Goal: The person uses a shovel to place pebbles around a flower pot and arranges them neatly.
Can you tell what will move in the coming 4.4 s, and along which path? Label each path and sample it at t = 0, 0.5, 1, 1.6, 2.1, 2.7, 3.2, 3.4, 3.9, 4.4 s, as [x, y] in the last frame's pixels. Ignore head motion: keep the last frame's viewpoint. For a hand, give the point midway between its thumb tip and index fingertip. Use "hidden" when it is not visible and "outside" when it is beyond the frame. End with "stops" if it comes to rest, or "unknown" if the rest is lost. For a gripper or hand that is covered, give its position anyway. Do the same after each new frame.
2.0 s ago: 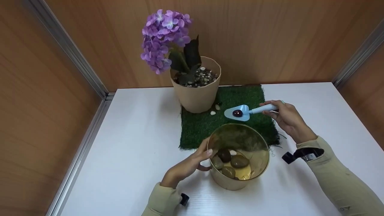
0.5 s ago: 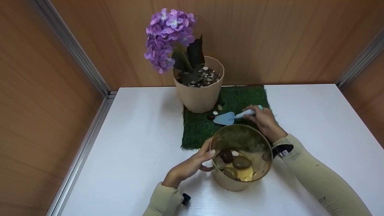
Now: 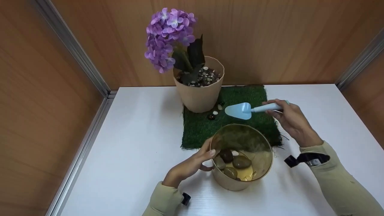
light blue plastic shovel: [250, 110] [265, 121] [254, 145] [251, 157] [249, 161] [250, 164] [248, 165] [247, 159] [246, 150] [245, 154]
right hand: [270, 101] [289, 109] [264, 134] [249, 155] [248, 163] [249, 166] [245, 162] [244, 156] [246, 153] [246, 156]

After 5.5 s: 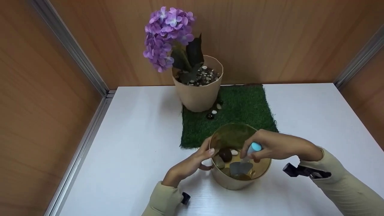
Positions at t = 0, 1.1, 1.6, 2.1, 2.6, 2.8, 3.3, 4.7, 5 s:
large oval brown pebble: hidden hidden hidden [232, 178] [231, 176] [231, 176] [231, 175] [232, 170] [231, 168]
right hand: [242, 157] [237, 153] [239, 148] [243, 144] [247, 141] [248, 141] [252, 141] [263, 139] [263, 139]

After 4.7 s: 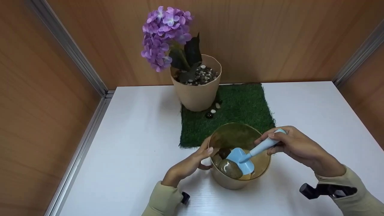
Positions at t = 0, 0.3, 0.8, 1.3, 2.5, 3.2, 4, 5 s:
light blue plastic shovel: [250, 155] [249, 155] [250, 150] [256, 139] [250, 109] [241, 116] [239, 115] [268, 117]
large oval brown pebble: [230, 169] [229, 167] [230, 160] [234, 148] [231, 109] [224, 116] [221, 117] [221, 117]
right hand: [261, 138] [262, 138] [264, 134] [274, 124] [269, 98] [254, 108] [250, 108] [293, 112]

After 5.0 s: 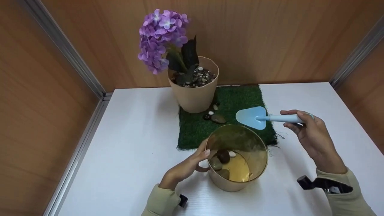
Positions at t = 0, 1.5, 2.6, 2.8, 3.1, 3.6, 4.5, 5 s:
light blue plastic shovel: [265, 118] [235, 157] [240, 166] [241, 169] [241, 168] [235, 166] [236, 171] [239, 172]
right hand: [289, 113] [234, 157] [236, 164] [238, 166] [242, 168] [238, 168] [240, 173] [239, 172]

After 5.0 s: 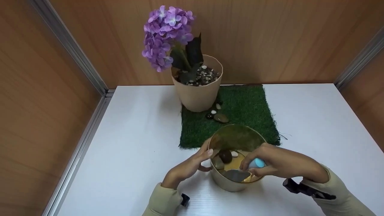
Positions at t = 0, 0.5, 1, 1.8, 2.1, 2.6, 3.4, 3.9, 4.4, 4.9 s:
light blue plastic shovel: [242, 173] [243, 170] [243, 162] [242, 160] [244, 158] [248, 150] [262, 119] [256, 112] [245, 113] [243, 111]
small dark gray pebble: hidden hidden hidden hidden [222, 174] [223, 164] [234, 122] [233, 110] [225, 111] [222, 111]
right hand: [243, 172] [241, 166] [250, 150] [253, 148] [257, 143] [265, 135] [285, 108] [274, 105] [258, 109] [254, 108]

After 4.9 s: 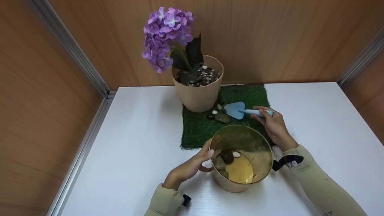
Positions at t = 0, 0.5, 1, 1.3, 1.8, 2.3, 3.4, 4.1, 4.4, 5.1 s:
light blue plastic shovel: [244, 111] [255, 107] [273, 113] [265, 136] [241, 160] [236, 167] [240, 168] [240, 167] [240, 166] [242, 162]
right hand: [255, 108] [269, 105] [299, 107] [289, 125] [242, 160] [232, 167] [235, 163] [236, 159] [238, 155] [246, 146]

